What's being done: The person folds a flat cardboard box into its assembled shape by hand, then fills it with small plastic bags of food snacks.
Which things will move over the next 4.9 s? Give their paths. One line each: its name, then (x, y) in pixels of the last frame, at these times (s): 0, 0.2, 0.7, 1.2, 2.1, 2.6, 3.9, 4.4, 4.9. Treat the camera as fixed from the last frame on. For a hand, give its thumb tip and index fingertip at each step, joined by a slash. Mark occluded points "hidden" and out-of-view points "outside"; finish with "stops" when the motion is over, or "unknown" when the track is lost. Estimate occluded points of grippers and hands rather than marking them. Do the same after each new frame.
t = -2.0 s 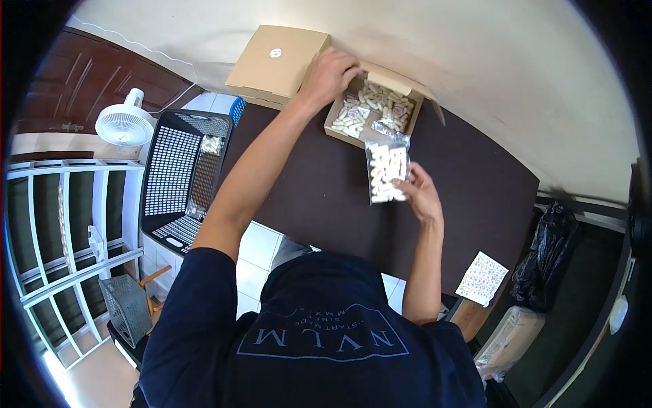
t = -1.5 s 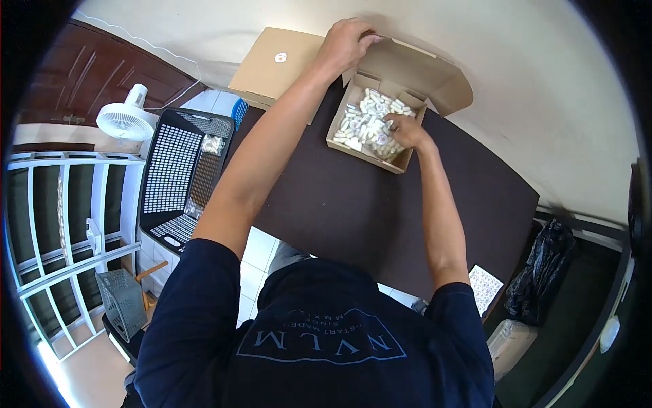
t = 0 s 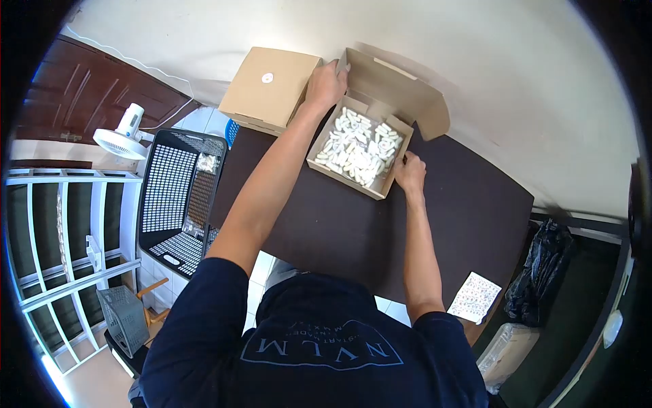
clear bag of white snacks: (207, 162) (207, 162) (207, 162) (207, 162) (207, 162) (207, 162) (205, 165) (145, 160) (141, 174)
left hand: (349, 69)/(339, 66) (345, 85)/(333, 75) (321, 149)/(316, 132) (260, 226)/(260, 218) (232, 271)/(231, 265) (181, 217)/(182, 212) (208, 171)/(209, 170) (132, 177)/(131, 175) (103, 188)/(94, 174)
right hand: (399, 157)/(403, 155) (392, 159)/(398, 159) (421, 129)/(442, 127) (415, 169)/(419, 170) (336, 134)/(348, 126) (339, 168)/(348, 165) (288, 280)/(295, 284) (197, 194)/(196, 176) (148, 198)/(139, 176)

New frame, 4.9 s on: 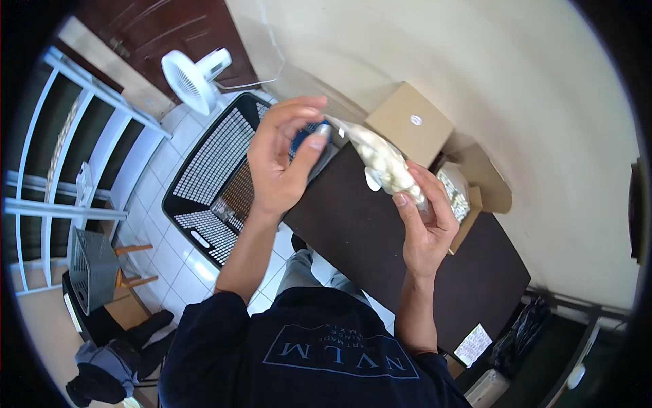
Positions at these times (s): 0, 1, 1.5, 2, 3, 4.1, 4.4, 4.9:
clear bag of white snacks: (379, 161) (491, 255) (471, 265) (458, 275) (453, 280) (443, 278) (442, 280) (435, 281)
left hand: (324, 140)/(313, 107) (479, 275)/(479, 253) (473, 271)/(472, 257) (462, 278)/(462, 267) (455, 280)/(458, 266) (444, 279)/(450, 260) (448, 259)/(446, 259) (439, 259)/(438, 259)
right hand: (396, 197)/(409, 171) (498, 269)/(498, 258) (478, 275)/(480, 267) (466, 282)/(464, 274) (461, 282)/(462, 276) (450, 280)/(452, 272) (448, 282)/(451, 273) (440, 285)/(443, 277)

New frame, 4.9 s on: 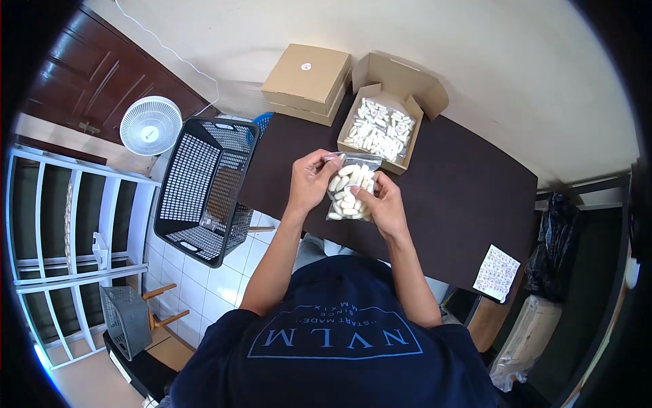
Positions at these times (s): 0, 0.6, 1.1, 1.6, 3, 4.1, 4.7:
clear bag of white snacks: (351, 188) (344, 214) (343, 220) (319, 190) (371, 127) stops
left hand: (337, 161)/(340, 162) (349, 190)/(348, 194) (348, 188)/(344, 196) (299, 155)/(304, 165) (333, 169)/(331, 169) (314, 203)/(311, 205) (306, 210)/(304, 211)
right hand: (353, 188)/(357, 179) (362, 198)/(361, 195) (351, 197)/(356, 203) (363, 205)/(363, 214) (379, 129)/(380, 131) (387, 139)/(388, 133) (350, 127)/(363, 113)

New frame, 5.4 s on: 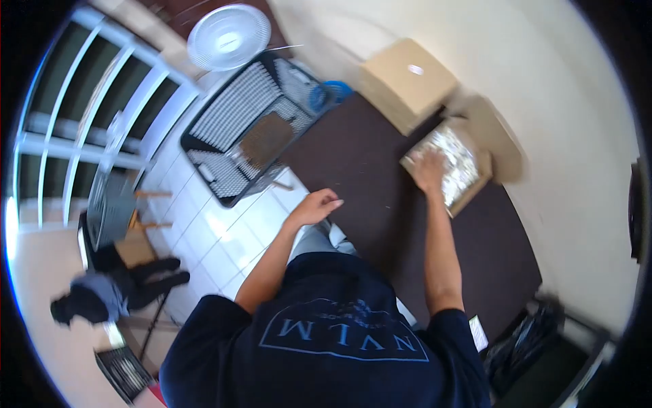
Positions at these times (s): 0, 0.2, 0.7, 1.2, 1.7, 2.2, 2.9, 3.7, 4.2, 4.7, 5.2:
black plastic basket: (255, 131) (255, 131) (255, 131) (255, 131) (255, 131) (255, 131) (237, 139) (153, 174) (143, 140) (124, 124) (121, 107)
left hand: (340, 203)/(336, 202) (330, 199)/(327, 199) (311, 188)/(310, 188) (321, 169)/(312, 191) (294, 209)/(301, 214) (247, 201)/(252, 204) (217, 190)/(218, 184) (157, 225)/(157, 219) (124, 176)/(135, 178) (109, 157)/(114, 159) (111, 135)/(112, 136)
right hand: (413, 156)/(429, 148) (414, 157)/(431, 150) (414, 158)/(423, 157) (472, 201)/(466, 213) (475, 218)/(467, 220) (501, 152)/(496, 148) (292, 188)/(301, 185) (168, 178)/(183, 170) (152, 126)/(152, 119) (139, 101)/(139, 98) (134, 83)/(134, 82)

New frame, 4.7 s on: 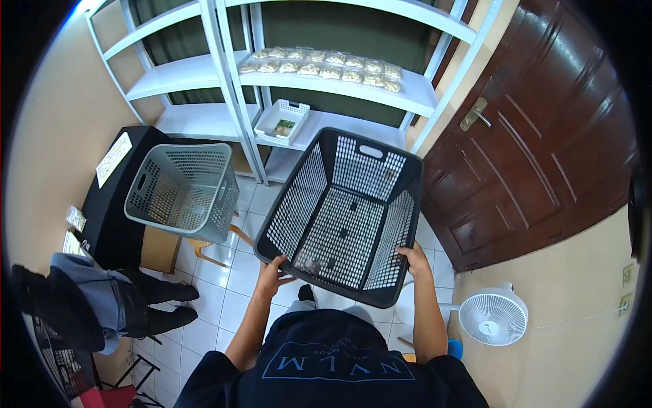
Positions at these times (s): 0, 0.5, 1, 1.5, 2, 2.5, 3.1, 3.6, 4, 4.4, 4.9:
black plastic basket: (342, 219) (351, 171) (364, 154) (361, 145) (361, 142) (363, 145) stops
pair of clear snack bags: (383, 84) (383, 84) (383, 84) (378, 79) (385, 90) (367, 143) (369, 137) stops
pair of clear snack bags: (341, 74) (341, 74) (341, 74) (341, 74) (341, 74) (341, 74) (341, 74) (339, 74) (356, 69) (372, 83) (373, 149)
left hand: (285, 254)/(282, 252) (310, 202)/(306, 197) (337, 168)/(330, 167) (331, 151)/(326, 155) (320, 139)/(316, 150) (320, 142)/(312, 151) (318, 143)/(313, 151) (310, 108)/(302, 106) (314, 84)/(315, 67) (312, 79)/(320, 68) (310, 78)/(320, 69)
right hand: (398, 249)/(399, 238) (405, 183)/(404, 177) (414, 150)/(413, 149) (380, 94)/(380, 71) (393, 91)/(389, 84) (375, 136)/(371, 132) (341, 124)/(341, 120) (340, 83)/(332, 73) (365, 76)/(356, 69) (384, 91)/(374, 85) (378, 164)/(368, 160)

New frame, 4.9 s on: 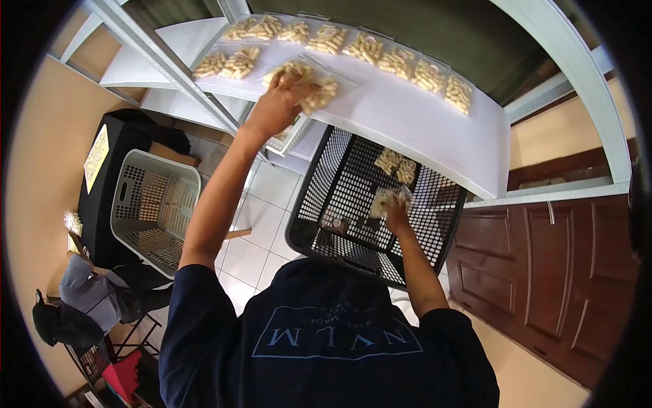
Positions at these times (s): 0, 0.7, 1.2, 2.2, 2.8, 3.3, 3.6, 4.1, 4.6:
pair of clear snack bags: (303, 86) (388, 230) (350, 185) (350, 195) stops
pair of clear snack bags: (444, 86) (444, 86) (444, 86) (451, 109) (453, 157) (406, 229) (386, 226) (372, 220) (372, 220)
pair of clear snack bags: (380, 55) (380, 55) (380, 55) (385, 65) (393, 114) (368, 212) (344, 215) (333, 219) (333, 219)
left hand: (295, 104)/(317, 87) (367, 236)/(392, 233) (355, 198)/(366, 187) (404, 104)/(404, 70) (375, 137)/(392, 126) (353, 215)/(361, 207) (344, 227)/(343, 219) (313, 139)/(316, 136) (255, 71)/(247, 54)
right hand: (392, 218)/(383, 204) (425, 210)/(427, 201) (417, 220)/(417, 209) (428, 132)/(438, 110) (449, 183)/(449, 168) (420, 243)/(417, 231) (387, 232)/(387, 226) (353, 175)/(355, 167) (283, 57)/(287, 31)

